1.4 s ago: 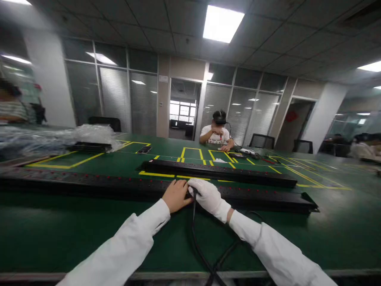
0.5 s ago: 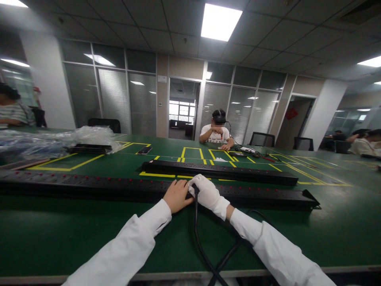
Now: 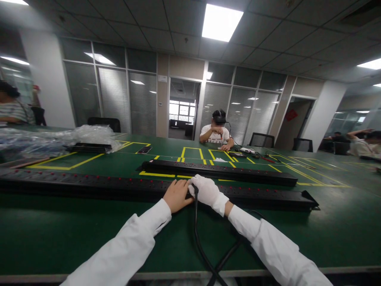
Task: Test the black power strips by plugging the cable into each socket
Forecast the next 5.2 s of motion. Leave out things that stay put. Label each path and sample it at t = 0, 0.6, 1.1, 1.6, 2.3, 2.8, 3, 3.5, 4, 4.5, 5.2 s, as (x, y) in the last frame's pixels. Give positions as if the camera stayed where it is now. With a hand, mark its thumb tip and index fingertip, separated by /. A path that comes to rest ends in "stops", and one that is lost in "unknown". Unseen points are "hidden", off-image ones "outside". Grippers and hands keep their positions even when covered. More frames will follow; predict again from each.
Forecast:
black power plug with cable: (195, 189) (196, 188) (197, 186) (197, 184) (197, 185) (196, 184) (196, 184) (206, 177) (212, 179) (210, 181) (208, 182)
right hand: (191, 186)/(192, 184) (192, 185)/(195, 184) (192, 183)/(194, 183) (191, 182)/(194, 181) (191, 187)/(194, 181) (191, 187)/(193, 182) (192, 186)/(194, 182) (196, 178)/(197, 180) (203, 180)/(199, 182) (202, 183)/(199, 182) (200, 185)/(196, 180)

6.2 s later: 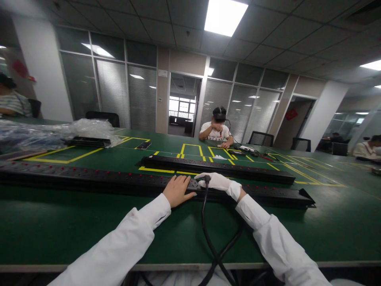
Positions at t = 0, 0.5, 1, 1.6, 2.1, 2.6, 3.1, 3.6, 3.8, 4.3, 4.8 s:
black power plug with cable: (207, 180) (207, 180) (207, 180) (200, 182) (194, 194) (190, 191) (195, 187) (195, 188) (194, 189) (204, 178) (207, 176)
right hand: (202, 184)/(197, 178) (201, 184)/(197, 178) (201, 183)/(197, 177) (202, 187)/(197, 168) (190, 195)/(178, 191) (182, 187)/(191, 179) (198, 183)/(199, 180) (192, 189)/(194, 186) (185, 191)/(187, 188) (205, 183)/(203, 178) (203, 176)/(203, 174)

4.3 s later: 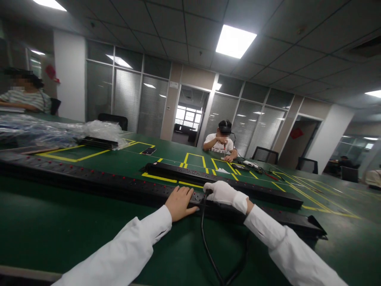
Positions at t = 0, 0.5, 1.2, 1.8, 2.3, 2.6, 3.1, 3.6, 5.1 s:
black power plug with cable: (208, 192) (211, 191) (211, 192) (211, 193) (211, 201) (209, 200) (209, 199) (209, 200) (206, 201)
right hand: (209, 197)/(206, 192) (208, 190)/(207, 188) (207, 194)/(207, 192) (208, 194)/(207, 193) (208, 201)/(205, 197) (212, 202)/(205, 192) (213, 204)/(207, 189) (208, 208)/(205, 191) (209, 204)/(204, 190)

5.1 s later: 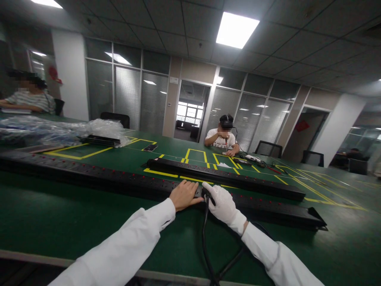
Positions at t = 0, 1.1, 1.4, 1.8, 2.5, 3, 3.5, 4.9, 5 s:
right hand: (209, 197)/(204, 184) (204, 197)/(199, 186) (201, 194)/(198, 185) stops

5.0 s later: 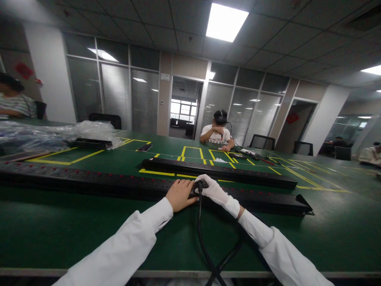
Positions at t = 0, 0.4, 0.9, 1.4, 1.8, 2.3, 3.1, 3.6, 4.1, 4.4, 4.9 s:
black power plug with cable: (199, 185) (198, 185) (198, 185) (198, 185) (198, 185) (203, 181) (209, 184) (208, 185) (208, 187) stops
right hand: (197, 190)/(197, 181) (198, 191)/(196, 181) (198, 190)/(194, 181) (198, 188)/(195, 179) (197, 189)/(195, 180) (201, 185)/(198, 176) (210, 182)/(208, 180) (207, 184)/(206, 181) (207, 190)/(205, 183) stops

